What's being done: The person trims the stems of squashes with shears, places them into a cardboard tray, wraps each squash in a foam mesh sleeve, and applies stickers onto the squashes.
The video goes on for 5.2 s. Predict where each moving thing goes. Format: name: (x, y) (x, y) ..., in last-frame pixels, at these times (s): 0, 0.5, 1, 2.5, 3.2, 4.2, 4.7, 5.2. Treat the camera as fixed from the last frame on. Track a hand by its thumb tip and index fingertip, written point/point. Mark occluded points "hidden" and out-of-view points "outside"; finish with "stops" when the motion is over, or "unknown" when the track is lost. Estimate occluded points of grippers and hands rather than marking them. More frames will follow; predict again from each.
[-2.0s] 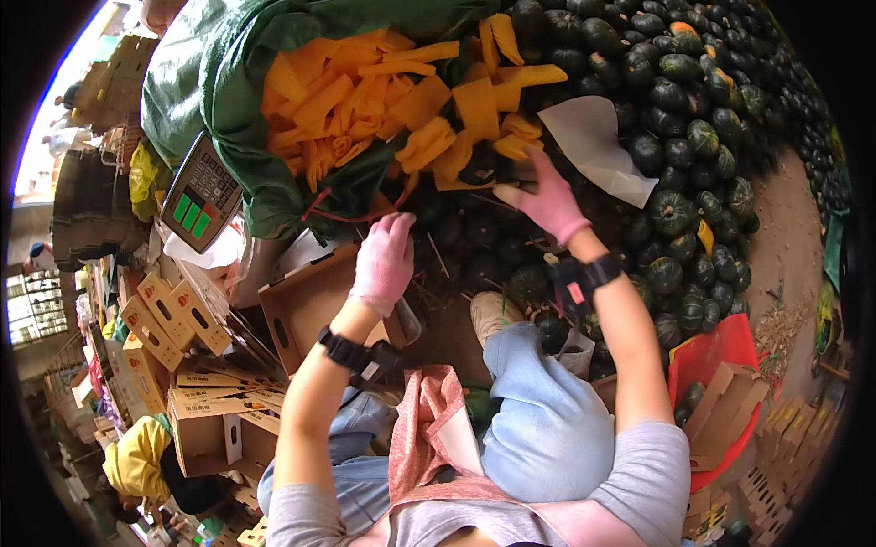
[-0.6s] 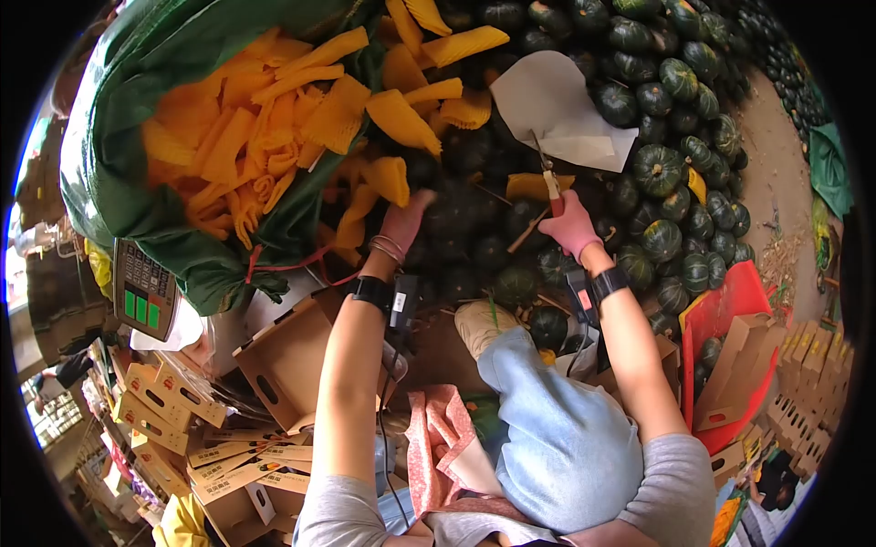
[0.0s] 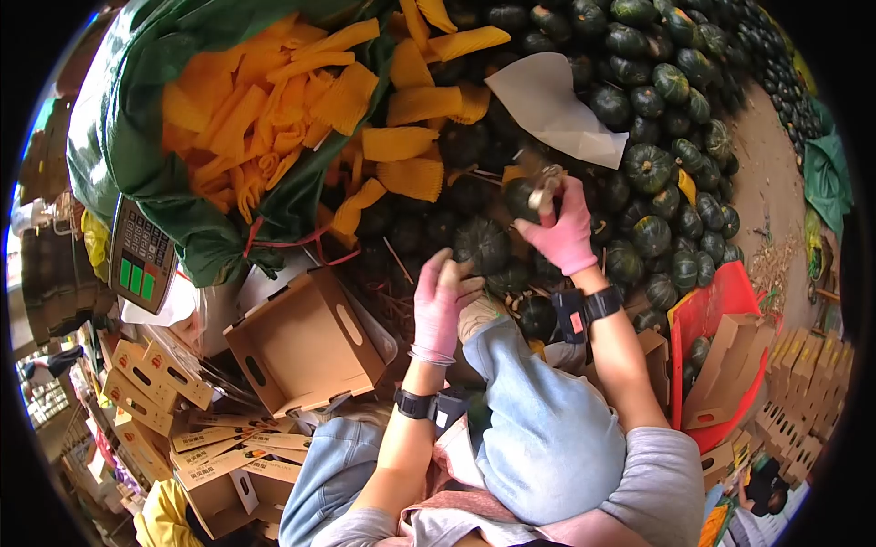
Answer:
pruning shears with pink handles: (547, 191) (528, 131) (527, 90) (492, 210) (612, 200) (686, 241) (681, 229) (584, 256)
green squash with yellow patch: hidden (267, 344) (296, 310) hidden (292, 303) stops
dark green squash: hidden hidden hidden (340, 308) (312, 338) stops
ribbed green squash: hidden hidden hidden (706, 257) (706, 257) (706, 257) (640, 247) (274, 370)
white wrapping sheet: (553, 109) (553, 109) (577, 107) (554, 114) stops
left hand: (444, 262)/(452, 250) (258, 364)/(263, 318) (277, 315)/(261, 312) (327, 303)/(303, 278) (377, 307)/(352, 286) (249, 351)/(235, 347) (435, 302)/(399, 252) (276, 371)/(259, 343)
right hand: (518, 220)/(546, 188) (524, 169)/(532, 148) (506, 114)/(539, 102) (537, 226)/(544, 215) (613, 234)/(635, 212) (673, 268)/(702, 262) (652, 260)/(648, 232) (573, 304)/(562, 254)

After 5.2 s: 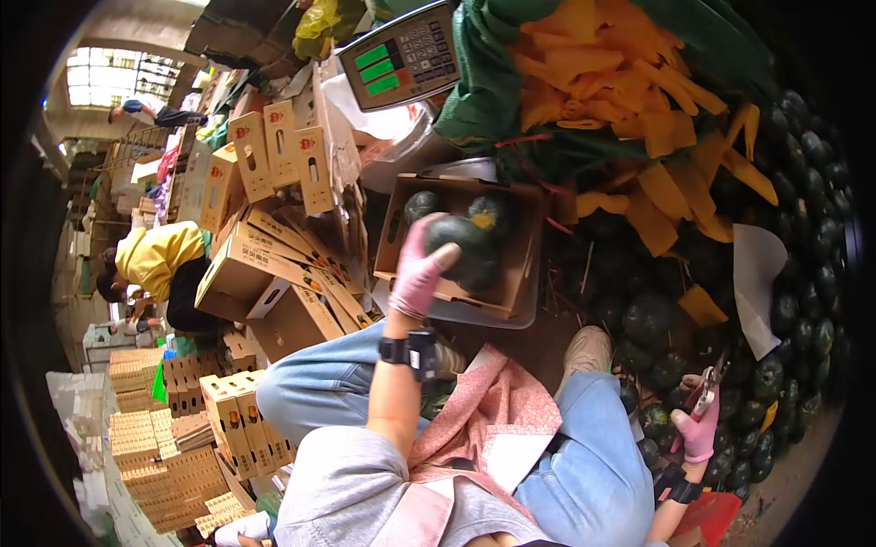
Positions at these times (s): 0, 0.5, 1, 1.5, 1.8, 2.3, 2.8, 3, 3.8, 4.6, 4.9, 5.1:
pruning shears with pink handles: (706, 390) (713, 402) (708, 398) (705, 395) (750, 436) (756, 436) (763, 442) (751, 438) (668, 375) (661, 381) (644, 379) (652, 380)
green squash with yellow patch: (489, 216) (489, 216) (457, 212) stops
ribbed green squash: (461, 252) (410, 254) (415, 253) (416, 251) (417, 250) (410, 257) stops
dark green squash: hidden hidden hidden hidden hidden hidden hidden hidden (644, 346) (471, 262) (502, 277) (504, 276)
left hand: (457, 253)/(454, 218) (441, 244)/(436, 219) (472, 218)/(461, 190) (434, 231)/(427, 221) (449, 242)/(450, 254) (514, 270)/(514, 257) (564, 290)/(561, 282) (641, 335)/(648, 315) (639, 318)/(660, 309) (493, 275)/(469, 241) (499, 264)/(471, 232) (472, 236)/(433, 211)
right hand: (676, 414)/(693, 375) (684, 416)/(708, 388) (679, 413)/(701, 391) (680, 409)/(694, 398) (729, 424)/(731, 429) (742, 447)/(758, 431) (750, 434)/(754, 450) (734, 429)/(734, 421) (648, 402)/(681, 374) (656, 395)/(670, 386) (647, 395)/(662, 378) (654, 397)/(672, 380)

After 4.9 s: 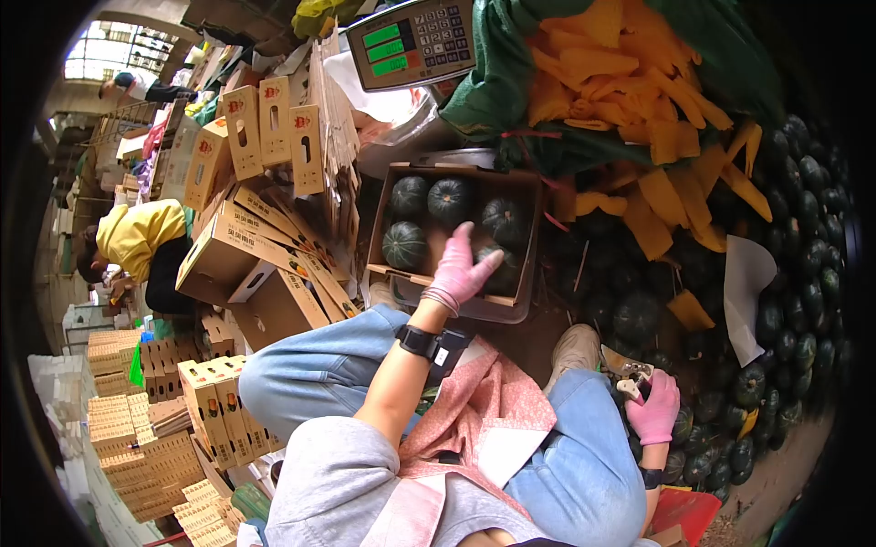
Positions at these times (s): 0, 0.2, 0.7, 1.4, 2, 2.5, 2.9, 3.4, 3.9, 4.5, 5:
pruning shears with pink handles: (634, 379) (641, 381) (683, 409) (685, 398) stops
green squash with yellow patch: (450, 201) (450, 201) (450, 201) (451, 244) (444, 239) (444, 239) (444, 239) (444, 239) (444, 239) (444, 239) (461, 246)
yellow foam mesh sleeve: (688, 310) (688, 310) (688, 310) (686, 309) (698, 241) (459, 221) (469, 218) (417, 171) (422, 187) (436, 269) (462, 242)
left hand: (496, 257)/(468, 223) (473, 227)/(434, 199) (429, 193)/(398, 172) (448, 239)/(460, 232) (149, 390)/(136, 366) (426, 242)/(452, 224) (428, 226)/(438, 221) (344, 162)/(385, 153) (388, 192)/(382, 174) (418, 252)/(425, 254) (448, 218)/(450, 210)
right hand: (635, 395)/(650, 379) (641, 397)/(659, 381) (668, 418)/(701, 415) (683, 340)/(704, 320) (690, 268)/(696, 247) (433, 296)/(447, 233) (444, 228)/(463, 214) (437, 160)/(420, 149) (422, 182)/(410, 171) (448, 235)/(445, 243) (471, 219)/(469, 220)

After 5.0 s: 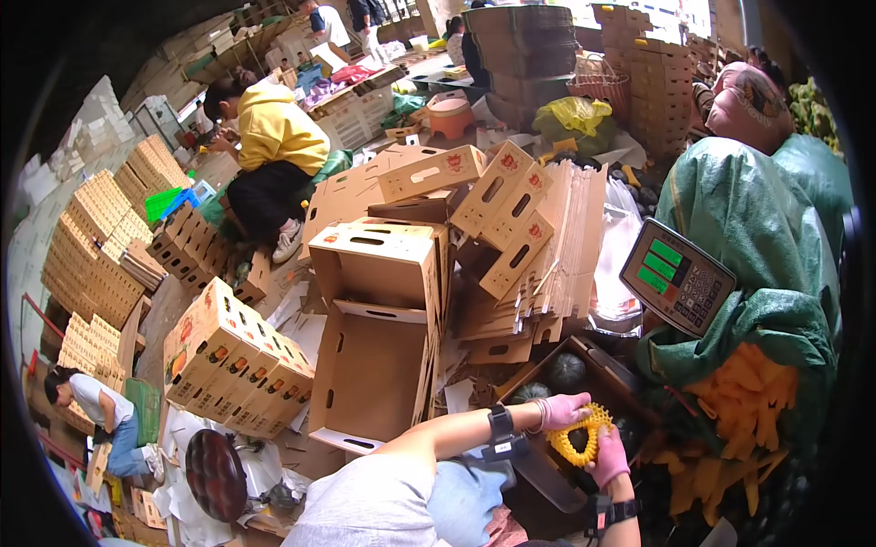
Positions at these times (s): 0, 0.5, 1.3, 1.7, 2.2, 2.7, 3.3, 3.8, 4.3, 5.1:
green squash with yellow patch: (579, 438) (597, 465) (604, 462) (609, 460) (584, 426) (579, 414) stops
yellow foam mesh sleeve: (580, 435) (602, 460) (602, 464) (609, 461) (587, 427) (580, 409) stops
yellow foam mesh sleeve: hidden hidden hidden hidden (680, 460) (642, 443) (627, 427) (618, 453) (628, 472) (612, 446)
left hand: (593, 415)/(591, 406) (603, 436)/(605, 433) (591, 474)/(620, 442) (590, 473)/(618, 439) (594, 417)/(606, 399) (629, 450)/(624, 440) (612, 428)/(623, 416) (613, 448)/(624, 441) (611, 476)/(622, 466) (636, 423)/(634, 417)
right hand: (605, 427)/(598, 424) (630, 455)/(629, 459) (612, 486)/(628, 459) (616, 483)/(630, 456) (641, 457)/(650, 441) (639, 455)/(652, 439) (631, 443)/(647, 434) (621, 468)/(620, 452) (625, 463)/(630, 461) (627, 442)/(626, 435)

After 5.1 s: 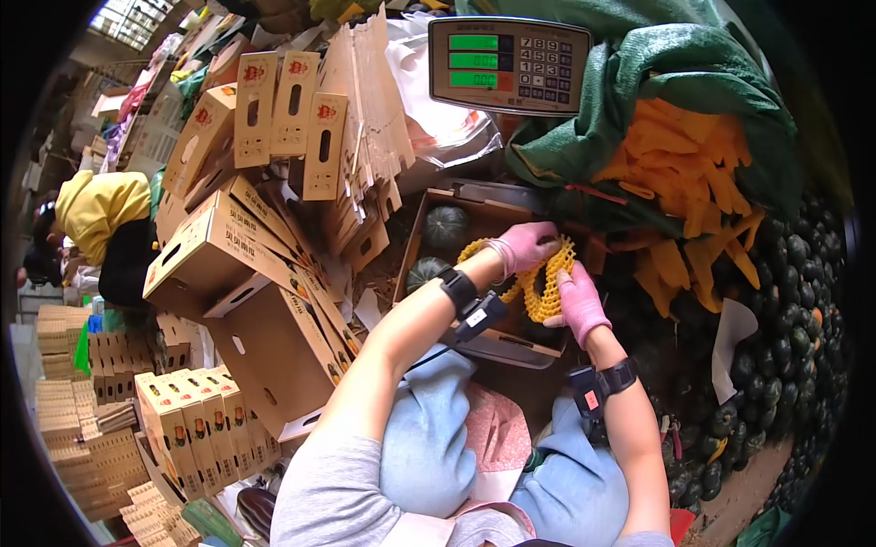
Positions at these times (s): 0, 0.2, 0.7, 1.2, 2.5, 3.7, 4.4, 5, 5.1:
dark green squash: hidden hidden (499, 286) (498, 282) (495, 294) (554, 265) stops
small dark green squash: (446, 228) (446, 228) (446, 228) (446, 228) (446, 228) (470, 217) (505, 227) stops
yellow foam mesh sleeve: (546, 279) (544, 273) (497, 280) (496, 282) (488, 288) (556, 266) stops
yellow foam mesh sleeve: hidden hidden hidden hidden hidden hidden hidden (487, 147) (513, 157)
left hand: (558, 243)/(553, 235) (559, 244)/(556, 236) (491, 262)/(487, 251) (472, 246)/(467, 229) (226, 411)/(164, 365) (474, 230)/(480, 217) (548, 299)/(549, 274) (558, 244)/(522, 210) (551, 221)/(519, 199)
right hand: (559, 268)/(556, 260) (559, 261)/(555, 254) (518, 268)/(518, 263) (535, 246)/(544, 246) (480, 324)/(507, 252) (640, 236)/(656, 219) (536, 209)/(546, 182) (544, 243)/(568, 155) (551, 257)/(593, 156)

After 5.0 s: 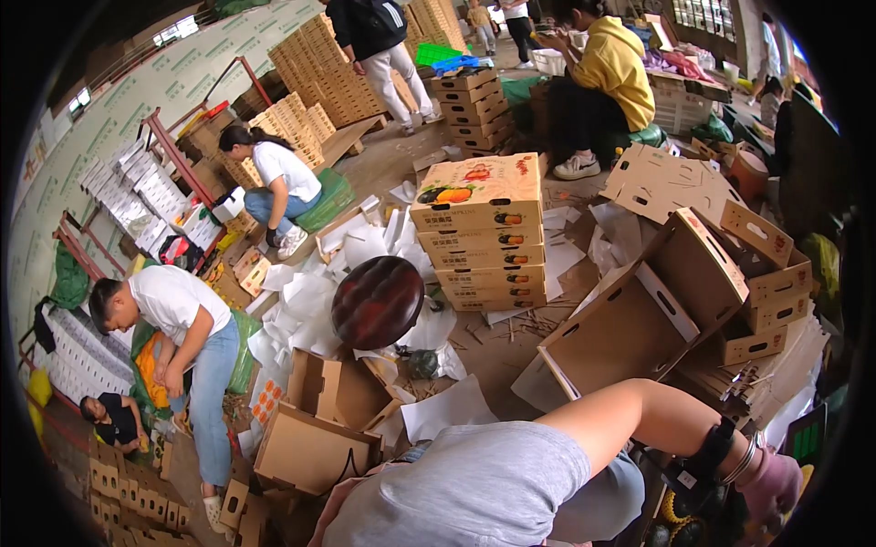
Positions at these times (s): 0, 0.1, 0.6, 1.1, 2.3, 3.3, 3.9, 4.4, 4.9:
ribbed green squash: hidden hidden hidden hidden (674, 454) (678, 495) (727, 491) (687, 462) (686, 456)
yellow foam mesh sleeve: hidden hidden hidden (740, 512) (679, 459) (682, 495) (733, 485) (692, 455) (691, 455)

